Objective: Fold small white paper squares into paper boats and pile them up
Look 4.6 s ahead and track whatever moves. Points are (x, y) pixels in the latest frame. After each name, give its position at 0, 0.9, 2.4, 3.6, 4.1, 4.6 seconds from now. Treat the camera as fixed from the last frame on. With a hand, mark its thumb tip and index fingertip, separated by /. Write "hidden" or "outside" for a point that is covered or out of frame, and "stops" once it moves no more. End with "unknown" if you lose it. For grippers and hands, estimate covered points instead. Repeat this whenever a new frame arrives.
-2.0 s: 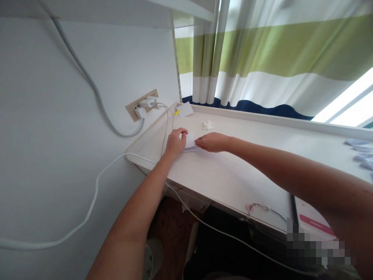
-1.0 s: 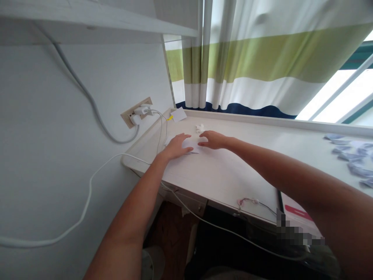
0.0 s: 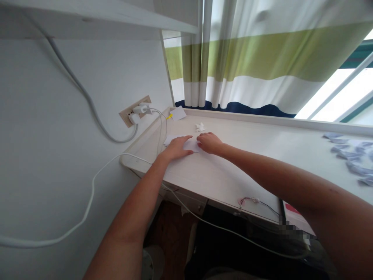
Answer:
small white paper sheet: (193, 144) (231, 117) (294, 160) (294, 156) stops
left hand: (192, 152)/(192, 138) (225, 120)/(220, 122) (291, 155)/(288, 154) (295, 156)/(281, 156) stops
right hand: (199, 143)/(198, 143) (242, 114)/(245, 107) (301, 152)/(298, 148) (290, 171)/(285, 151) (289, 176)/(281, 150) (289, 177)/(281, 151)

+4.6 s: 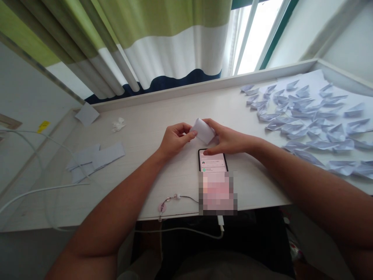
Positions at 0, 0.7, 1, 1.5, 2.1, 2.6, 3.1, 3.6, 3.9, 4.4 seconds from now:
small white paper sheet: (203, 132) (203, 130) (202, 131) (201, 133) (200, 133) (201, 133) (198, 128) stops
left hand: (201, 133)/(194, 135) (202, 133)/(194, 135) (201, 132)/(194, 136) (200, 130)/(194, 141) (199, 127)/(193, 141) (200, 128)/(194, 140) (198, 124)/(192, 137) (197, 126)/(193, 133) (198, 127)/(194, 132) (199, 131)/(192, 126)
right hand: (205, 154)/(195, 128) (203, 139)/(199, 130) (203, 126)/(204, 127) (201, 126)/(206, 129) (202, 125)/(207, 132) (203, 121)/(206, 132) (199, 129)/(207, 138) (199, 132)/(204, 137) (199, 129)/(200, 130) (200, 130)/(205, 130)

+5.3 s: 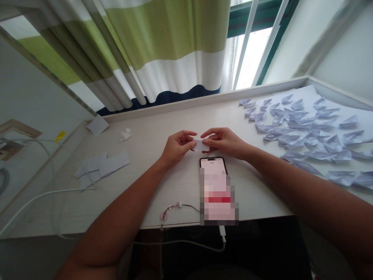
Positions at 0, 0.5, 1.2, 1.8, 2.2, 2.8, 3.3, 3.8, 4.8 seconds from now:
small white paper sheet: (199, 146) (202, 146) (204, 144) (198, 138) (197, 137) (196, 135) (197, 135) (199, 138) (202, 146)
left hand: (200, 144)/(197, 136) (205, 145)/(200, 146) (206, 146)/(199, 153) (207, 148)/(204, 150) (202, 140)/(200, 144) (199, 137)/(197, 142) (201, 140)/(199, 142) (203, 143)/(194, 142) (208, 146)/(203, 146)
right hand: (199, 143)/(201, 140) (198, 141)/(201, 145) (201, 134)/(210, 145) (197, 138)/(210, 150) (197, 139)/(206, 148) (199, 146)/(195, 133) (198, 143)/(197, 138) (198, 139)/(201, 135) (197, 141)/(204, 145)

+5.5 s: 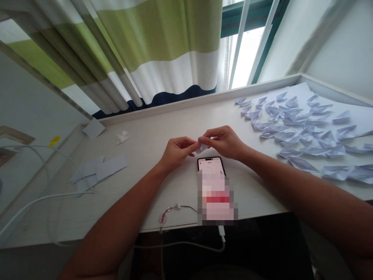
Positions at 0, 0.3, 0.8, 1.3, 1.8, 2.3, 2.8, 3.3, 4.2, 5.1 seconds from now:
small white paper sheet: (201, 147) (201, 144) (202, 146) (201, 137) (199, 140) (198, 133) (200, 135) (201, 135) (200, 136) (193, 137)
left hand: (204, 145)/(199, 146) (202, 142)/(197, 144) (205, 148)/(200, 147) (200, 140)/(198, 141) (199, 139)/(195, 139) (200, 141)/(196, 137) (204, 145)/(199, 143) (205, 144)/(195, 137) (205, 144)/(197, 140) (199, 139)/(196, 135)
right hand: (195, 141)/(199, 146) (198, 138)/(197, 143) (198, 141)/(200, 145) (195, 141)/(200, 142) (195, 143)/(206, 147) (197, 143)/(196, 142) (196, 139)/(201, 139) (196, 141)/(209, 131) (198, 132)/(202, 145) (196, 138)/(195, 140)

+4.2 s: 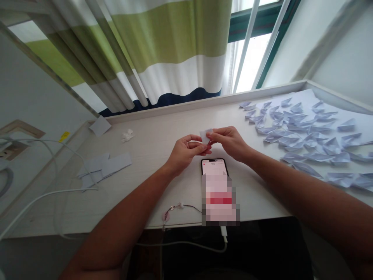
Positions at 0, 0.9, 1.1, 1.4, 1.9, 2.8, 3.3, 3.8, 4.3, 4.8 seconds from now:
small white paper sheet: (206, 137) (199, 138) (199, 143) (201, 145) (194, 147) (200, 141) stops
left hand: (210, 145)/(202, 141) (204, 140)/(201, 136) (198, 139)/(201, 136) (202, 136)/(201, 139) (199, 135)/(198, 137) (202, 145)/(203, 134) (209, 149)/(203, 137) (204, 140)/(203, 139) (203, 138)/(198, 131) (204, 140)/(201, 139)
right hand: (204, 133)/(207, 146) (202, 139)/(200, 141) (202, 138)/(207, 148) (202, 136)/(210, 148) (201, 153)/(195, 146) (203, 144)/(204, 141) (202, 140)/(206, 143) (203, 135)/(209, 138) (202, 139)/(204, 134) (202, 139)/(208, 144)

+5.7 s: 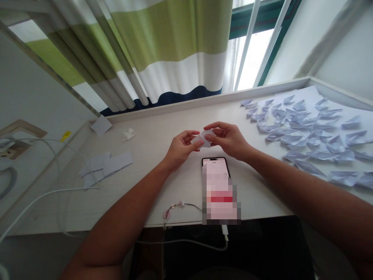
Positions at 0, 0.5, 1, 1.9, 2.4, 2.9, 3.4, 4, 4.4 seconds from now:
small white paper sheet: (203, 138) (201, 139) (202, 140) (204, 141) (204, 143) (204, 145) (199, 136) (197, 134) (201, 136)
left hand: (206, 141)/(200, 134) (206, 142)/(200, 135) (206, 142)/(195, 141) (207, 144)/(204, 136) (207, 142)/(206, 143) (208, 145)/(205, 148) (204, 134)/(199, 140) (201, 134)/(198, 138) (204, 136)/(198, 135)
right hand: (203, 137)/(203, 130) (201, 140)/(208, 140) (202, 141)/(204, 140) (203, 142)/(205, 137) (203, 137)/(204, 142) (202, 140)/(204, 143) (199, 142)/(204, 145) (201, 137)/(204, 130) (203, 136)/(206, 134)

